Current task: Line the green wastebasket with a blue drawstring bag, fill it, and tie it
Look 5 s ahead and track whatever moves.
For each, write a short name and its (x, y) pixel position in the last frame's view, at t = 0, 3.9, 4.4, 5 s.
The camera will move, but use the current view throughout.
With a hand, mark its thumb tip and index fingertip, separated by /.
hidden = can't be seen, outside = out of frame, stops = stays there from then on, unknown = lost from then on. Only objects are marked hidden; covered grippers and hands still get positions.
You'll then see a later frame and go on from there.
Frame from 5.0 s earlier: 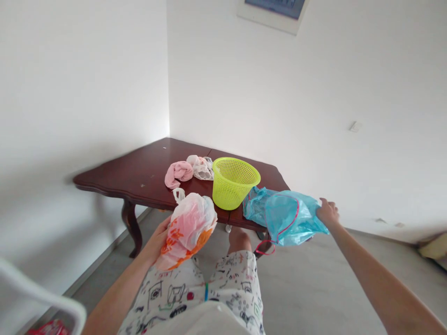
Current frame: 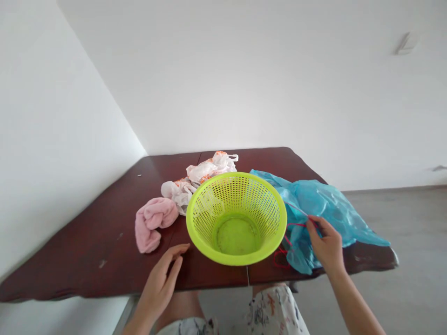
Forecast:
blue drawstring bag: (325, 219) outside outside outside
left hand: (180, 255)/(186, 248) outside unknown
right hand: (306, 220)/(305, 218) (307, 252)/(302, 233) (281, 324)/(278, 320) outside

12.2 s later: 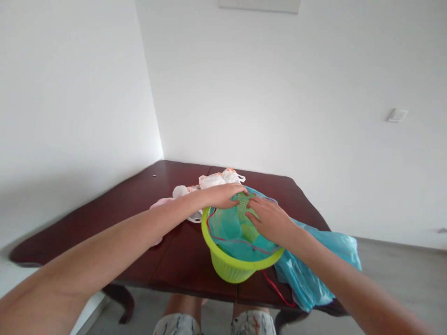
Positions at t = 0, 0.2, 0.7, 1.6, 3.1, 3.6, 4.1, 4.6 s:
white and orange plastic bag: (186, 194) (186, 194) (186, 194) (186, 194) (186, 194) (186, 194) (186, 194) (195, 194)
right hand: (247, 216)/(245, 217) (260, 208)/(258, 202) (285, 262)/(284, 246) (274, 263)/(271, 262) (270, 281)/(262, 275) (261, 270)/(251, 253) (253, 261)/(255, 262) (252, 302)/(270, 276)

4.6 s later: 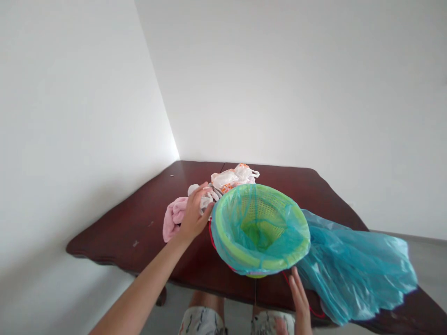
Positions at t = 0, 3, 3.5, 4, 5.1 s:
blue drawstring bag: (260, 231) (260, 231) (260, 231) (257, 229) (256, 218)
white and orange plastic bag: (204, 195) hidden (243, 232) (249, 238) (249, 238)

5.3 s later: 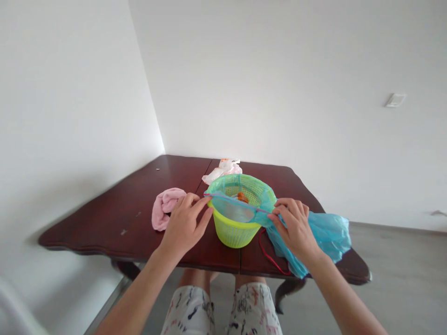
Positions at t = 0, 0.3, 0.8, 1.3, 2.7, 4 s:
blue drawstring bag: (241, 201) (243, 198) (244, 185) (244, 193) (252, 239) (261, 232)
white and orange plastic bag: (239, 203) (239, 203) (240, 207) (233, 210) (212, 283) hidden
left hand: (211, 207)/(211, 198) (212, 181)/(215, 173) (222, 152)/(223, 154) (190, 171)/(192, 183) (171, 215)/(177, 189) (295, 219)/(277, 235)
right hand: (271, 212)/(273, 215) (270, 176)/(278, 187) (256, 147)/(259, 157) (309, 231)/(299, 227) (280, 249)/(311, 265) (293, 234)/(278, 218)

